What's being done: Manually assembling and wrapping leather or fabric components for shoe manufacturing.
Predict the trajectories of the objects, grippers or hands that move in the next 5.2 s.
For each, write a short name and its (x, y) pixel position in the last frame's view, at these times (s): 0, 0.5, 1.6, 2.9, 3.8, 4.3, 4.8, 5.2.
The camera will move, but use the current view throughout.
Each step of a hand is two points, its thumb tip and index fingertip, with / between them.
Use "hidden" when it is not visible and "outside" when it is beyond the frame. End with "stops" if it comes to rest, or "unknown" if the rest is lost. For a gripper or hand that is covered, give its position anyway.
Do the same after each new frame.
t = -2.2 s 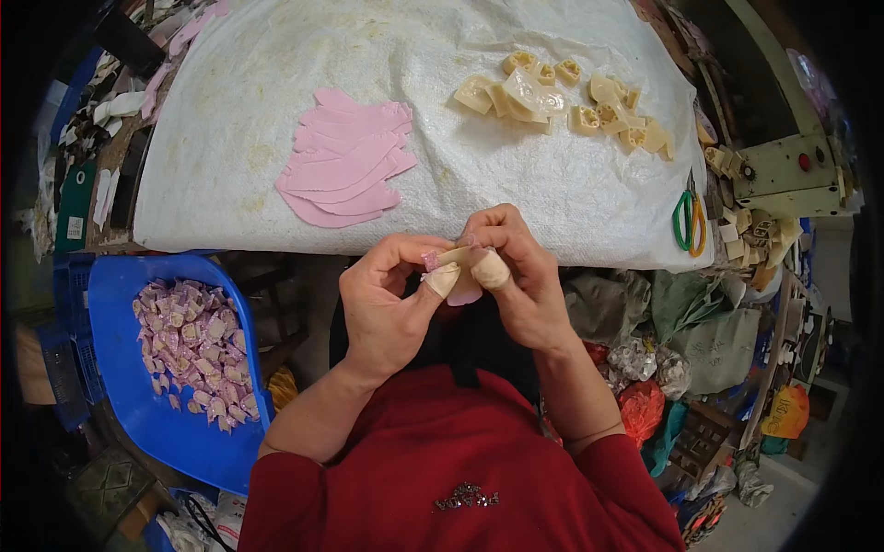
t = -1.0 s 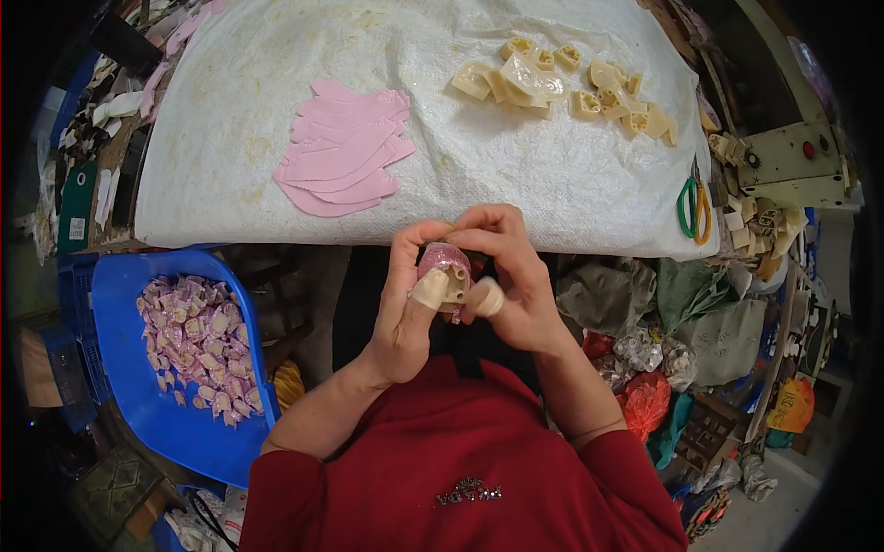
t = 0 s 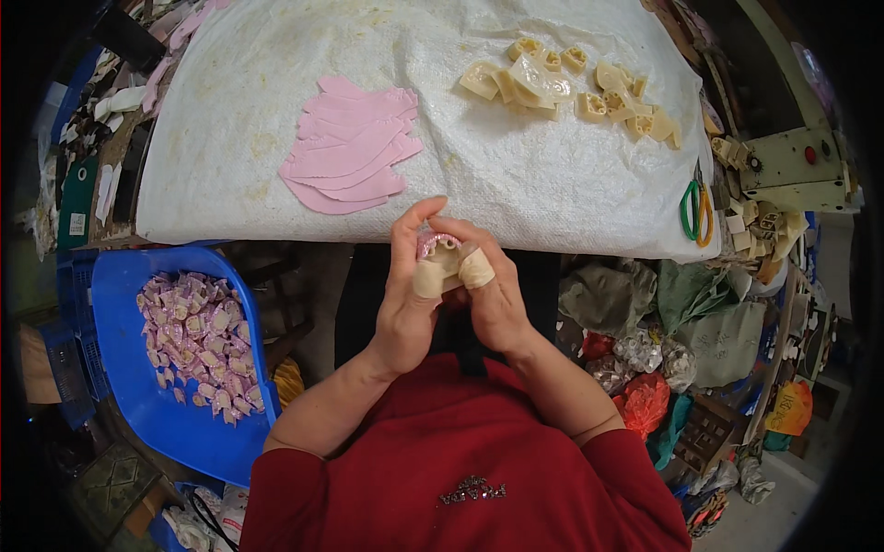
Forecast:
beige plastic shoe heel: (445, 262) (451, 256) (461, 271) hidden hidden hidden hidden hidden
pink glitter fabric strip: (438, 241) (468, 247) (473, 287) hidden hidden hidden hidden hidden
beige plastic shoe heel: (554, 88) (554, 88) (554, 88) (554, 88) (554, 88) (547, 105) (596, 158) (586, 192)
pink glitter fabric strip: (334, 207) (334, 207) (334, 207) (334, 207) (414, 211) (359, 197) (374, 214) (416, 229)
beige plastic shoe heel: (526, 75) (526, 75) (526, 75) (526, 75) (526, 75) (552, 110) (569, 137) (545, 168)
left hand: (426, 264)/(432, 202) (480, 289)/(442, 213) (479, 270)/(454, 243) (273, 223)/(260, 197) (419, 213)/(439, 191) (346, 188)/(387, 180) (360, 200)/(400, 186) (401, 225)/(437, 210)
right hand: (465, 260)/(437, 222) (462, 261)/(462, 233) (474, 234)/(456, 236) (390, 146)/(376, 136) (476, 226)/(451, 210) (532, 131)/(528, 83) (570, 164)/(594, 134) (578, 204)/(596, 173)

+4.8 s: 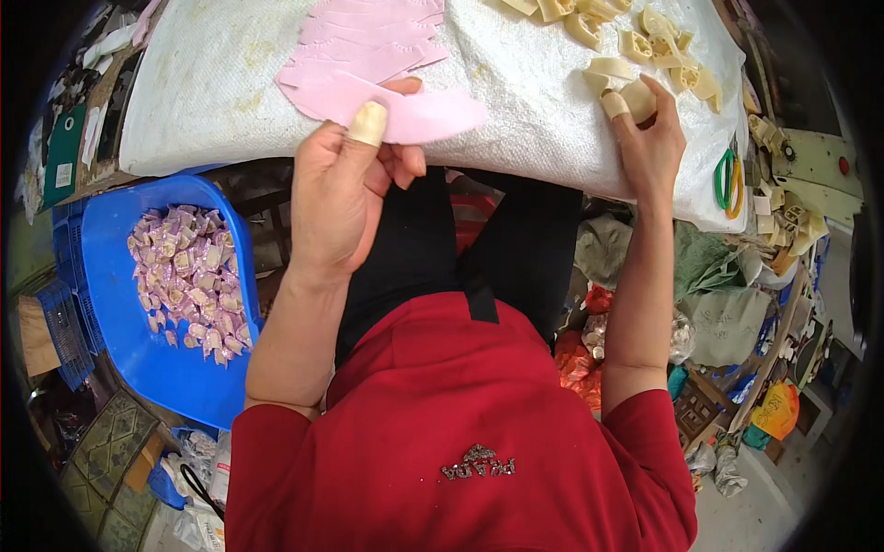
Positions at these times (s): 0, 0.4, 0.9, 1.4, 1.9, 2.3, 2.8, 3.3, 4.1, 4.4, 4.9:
beige plastic shoe heel: (637, 101) (629, 130) (501, 194) (491, 176) (475, 164) (480, 151) (486, 191) (475, 192) (438, 158) (481, 193) (487, 185)
pink glitter fabric strip: (387, 112) (437, 138) (449, 147) (437, 146) (462, 149) (464, 140) (466, 159) (468, 180) (486, 120) (507, 171) (505, 165)
beige plastic shoe heel: (609, 73) (585, 97) stops
left hand: (369, 100)/(420, 91) (418, 134)/(460, 125) (440, 161)/(489, 151) (432, 171)/(477, 158) (443, 168)/(452, 152) (456, 168)/(462, 142) (479, 179)/(475, 177) (481, 202)/(470, 193) (432, 182)/(418, 177) (462, 207)/(463, 205) (471, 200)/(478, 197)
right hand: (609, 101)/(636, 76) (620, 141)/(643, 111) (503, 194)/(533, 172) (490, 178)/(516, 153) (505, 185)/(503, 171) (495, 174)/(504, 156) (491, 208)/(499, 186) (483, 208)/(493, 193) (504, 190)/(475, 170) (543, 187)/(510, 173) (523, 188)/(493, 171)

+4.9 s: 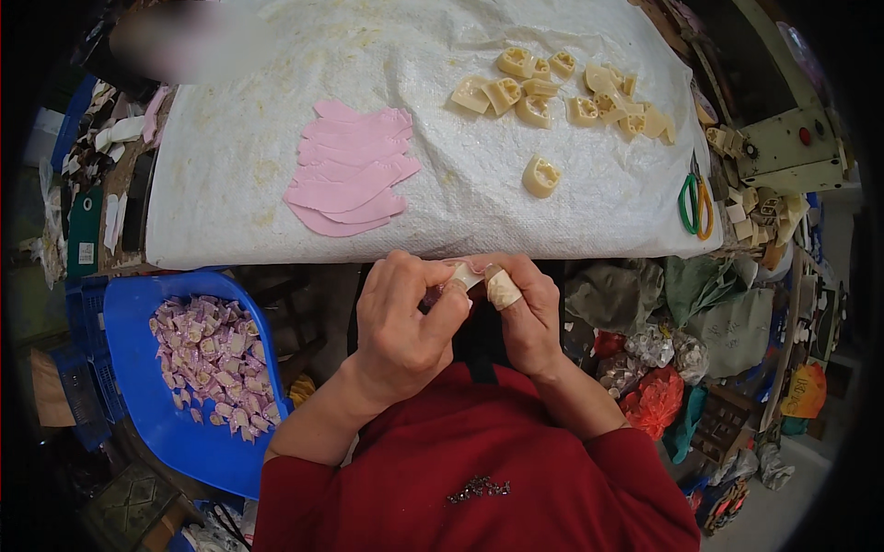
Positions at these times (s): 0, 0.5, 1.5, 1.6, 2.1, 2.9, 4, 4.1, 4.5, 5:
beige plastic shoe heel: (464, 277) (459, 297) (461, 268) (462, 268) (475, 263) (470, 262) (472, 284) (464, 292) (465, 301) (440, 281)
pink glitter fabric strip: (472, 264) (479, 297) (474, 290) (474, 290) (476, 289) (459, 269) (449, 288) (449, 278) (461, 275) (439, 259)
left hand: (452, 292)/(456, 291) (459, 303)/(444, 305) (461, 274)/(451, 267) (462, 274)/(451, 268) (462, 267)/(452, 251) (454, 269)/(455, 257) (447, 306)/(461, 234) (447, 288)/(471, 234) (441, 289)/(452, 229) (417, 265)/(420, 217)
right hand: (492, 276)/(468, 265) (468, 294)/(461, 262) (474, 273)/(475, 257) (475, 272)/(477, 258) (485, 267)/(489, 252) (474, 278)/(481, 262) (475, 317)/(474, 249) (466, 320)/(462, 257) (473, 262)/(445, 260) (454, 287)/(427, 251)

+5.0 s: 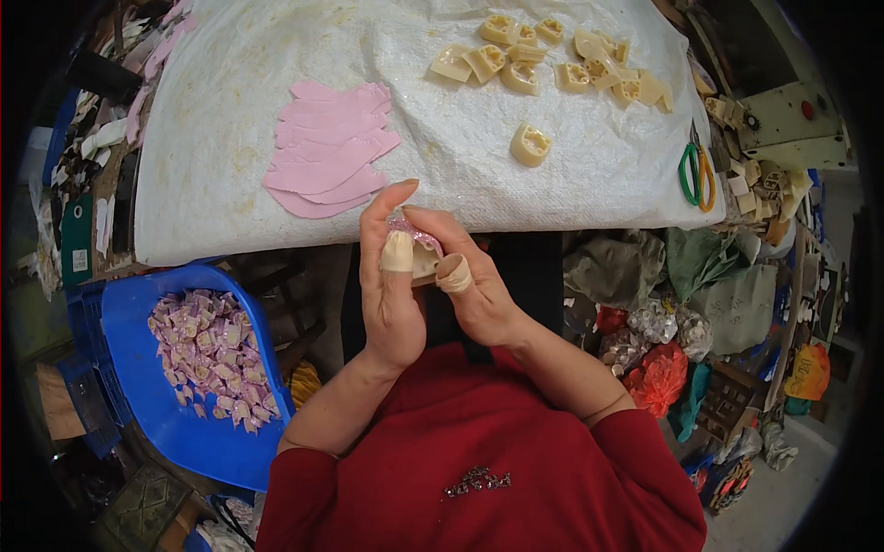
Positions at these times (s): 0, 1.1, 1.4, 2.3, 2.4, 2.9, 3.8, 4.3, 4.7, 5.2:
beige plastic shoe heel: (421, 258) (436, 263) (440, 279) (429, 256) (427, 251) (291, 253) hidden hidden hidden hidden
pink glitter fabric strip: (418, 235) (431, 284) (433, 301) (450, 249) (435, 221) (304, 236) hidden hidden hidden hidden
pink glitter fabric strip: (316, 210) (316, 210) (316, 210) (316, 210) (316, 210) (316, 210) (316, 210) (300, 205) (312, 200) (407, 192)
left hand: (395, 242)/(399, 192) (448, 287)/(429, 235) (441, 294)/(436, 246) (452, 266)/(417, 238) (450, 257)/(409, 232) (320, 252)/(276, 231) (197, 316)/(170, 310) (359, 231)/(358, 208) (350, 231)/(343, 202) (378, 188)/(418, 171)
right hand: (435, 264)/(406, 227) (463, 243)/(448, 237) (451, 255)/(449, 255) (456, 225)/(432, 222) (448, 230)/(422, 213) (603, 474)/(519, 482) (393, 160)/(372, 122) (351, 178)/(349, 165) (403, 125)/(395, 106) (524, 169)/(513, 134)

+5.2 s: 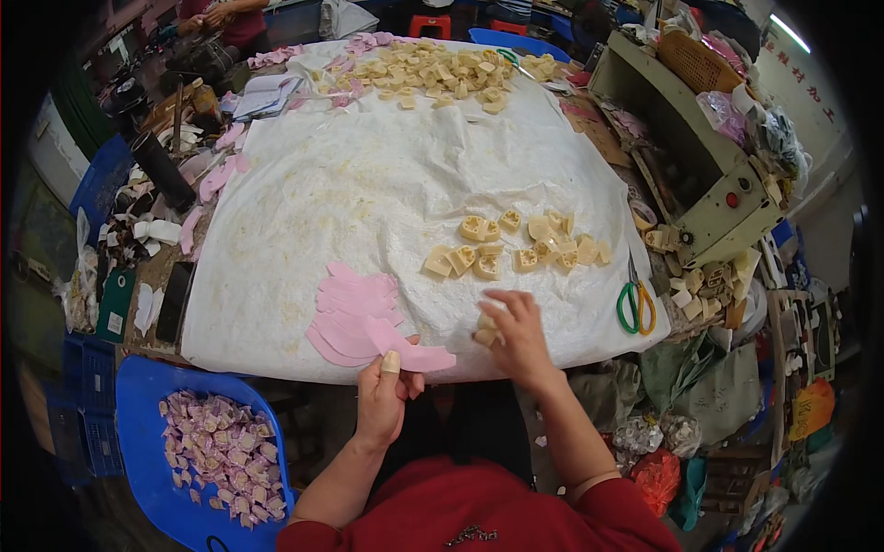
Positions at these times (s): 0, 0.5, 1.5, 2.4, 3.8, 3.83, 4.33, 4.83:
beige plastic shoe heel: (489, 326) (489, 320) (459, 380) (442, 372) (435, 385) (434, 385) (433, 386) (449, 384)
pink glitter fabric strip: (410, 353) (418, 361) (419, 365) (411, 364) (421, 387) (420, 376) (450, 367) (445, 371)
left hand: (392, 350)/(418, 339) (402, 360)/(423, 346) (403, 371)/(435, 351) (399, 375)/(421, 359) (430, 388)/(425, 386) (427, 387)/(424, 385) (427, 391)/(423, 392) (438, 393)/(439, 389)
right hand: (490, 335)/(481, 312) (476, 325)/(486, 300) (465, 386)/(477, 368) (447, 377)/(454, 364) (442, 399)/(437, 386) (441, 397)/(435, 384) (476, 371)/(456, 362) (465, 378)/(442, 375)

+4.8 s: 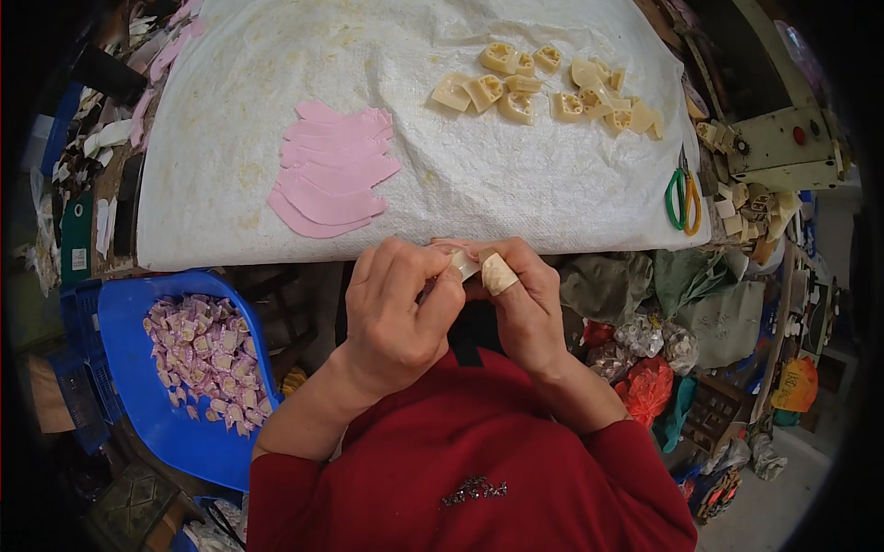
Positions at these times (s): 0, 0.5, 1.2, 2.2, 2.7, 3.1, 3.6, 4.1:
beige plastic shoe heel: (463, 265) (449, 271) (450, 253) (466, 258) (459, 273) (464, 297) (448, 274) (446, 260)
pink glitter fabric strip: (460, 248) (468, 271) (466, 259) (464, 245) (441, 258) (445, 271) (446, 252) (424, 247)
left hand: (446, 280)/(449, 275) (435, 283)/(417, 286) (445, 261)/(432, 249) (458, 270)/(454, 269) (446, 265)/(468, 216) (435, 277)/(453, 214) (423, 250)/(429, 195) (392, 264)/(422, 194)
right hand: (488, 259)/(454, 251) (480, 255)/(462, 241) (480, 271)/(467, 224) (478, 258)/(466, 230) (453, 303)/(456, 243) (453, 260)/(444, 263) (470, 272)/(430, 239) (468, 251)/(461, 218)

